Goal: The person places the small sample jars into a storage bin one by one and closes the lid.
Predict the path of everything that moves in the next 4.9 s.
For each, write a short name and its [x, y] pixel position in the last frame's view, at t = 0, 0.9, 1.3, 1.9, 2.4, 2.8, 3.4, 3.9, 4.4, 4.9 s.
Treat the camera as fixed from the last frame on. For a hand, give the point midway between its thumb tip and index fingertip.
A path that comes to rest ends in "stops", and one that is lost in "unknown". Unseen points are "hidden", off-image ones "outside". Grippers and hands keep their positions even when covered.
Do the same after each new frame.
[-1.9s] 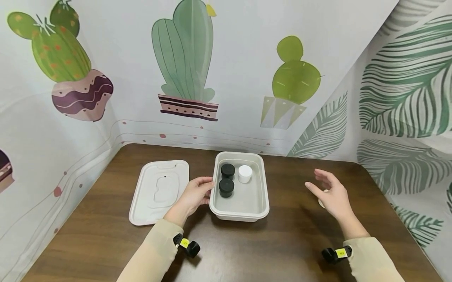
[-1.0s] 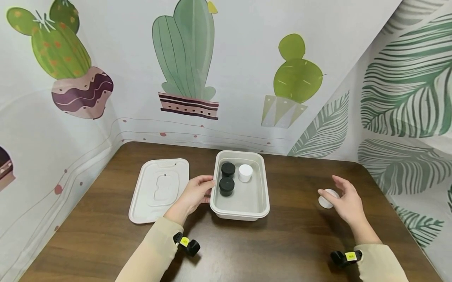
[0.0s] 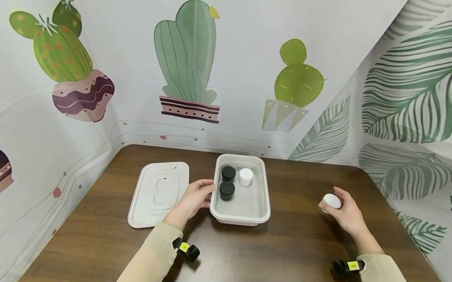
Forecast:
small white jar: [330, 204] [329, 202] [326, 199] [320, 196] [316, 194] [306, 191] [296, 188] [290, 186] [285, 184] [281, 182]
right hand: [330, 197] [329, 198] [325, 196] [320, 192] [315, 190] [306, 188] [295, 186] [289, 183] [283, 181] [279, 179]

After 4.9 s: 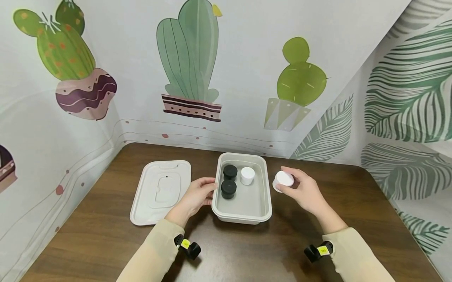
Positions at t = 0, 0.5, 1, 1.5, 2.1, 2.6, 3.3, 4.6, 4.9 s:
small white jar: [283, 181] [280, 180] [274, 179] [265, 177] [258, 179] [252, 180] [249, 181] [246, 186] [245, 187]
right hand: [281, 178] [277, 178] [270, 176] [262, 176] [255, 177] [248, 178] [244, 181] [243, 187] [243, 189]

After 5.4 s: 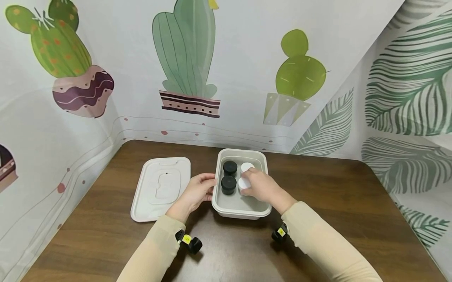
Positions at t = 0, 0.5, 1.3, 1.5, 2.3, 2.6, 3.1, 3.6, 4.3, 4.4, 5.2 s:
left hand: [218, 180] [219, 180] [211, 178] [206, 177] [184, 180] [176, 179] [161, 178] [150, 176] [142, 181] [142, 181] [136, 182]
right hand: [242, 186] [245, 186] [238, 179] [233, 176] [213, 174] [205, 179] [193, 182] [180, 186] [173, 201] stops

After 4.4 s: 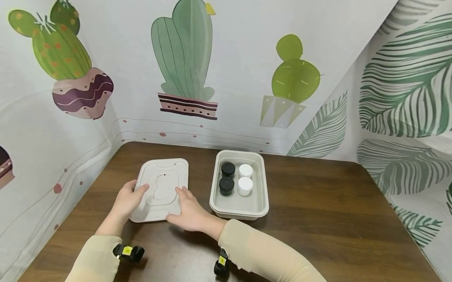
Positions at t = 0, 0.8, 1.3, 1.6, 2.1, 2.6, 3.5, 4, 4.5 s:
white plastic bin lid: [160, 190] [160, 186] [162, 180] [164, 178] [169, 179] [178, 177] [185, 171] [181, 170] [184, 175]
left hand: [140, 182] [134, 182] [134, 176] [137, 172] [148, 172] [163, 172] [170, 183] [159, 180] [157, 177]

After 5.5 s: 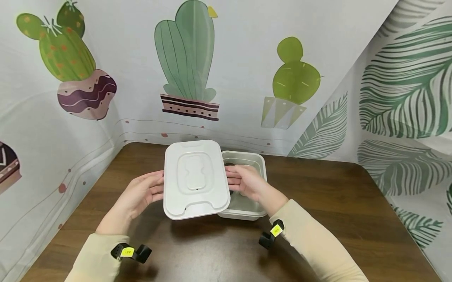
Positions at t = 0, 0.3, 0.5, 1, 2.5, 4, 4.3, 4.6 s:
white plastic bin lid: [196, 178] [200, 178] [203, 178] [209, 177] [230, 178] [242, 179] stops
left hand: [165, 175] [168, 174] [172, 173] [179, 172] [202, 170] [215, 167] stops
right hand: [227, 169] [232, 170] [234, 171] [240, 170] [262, 173] [274, 173] stops

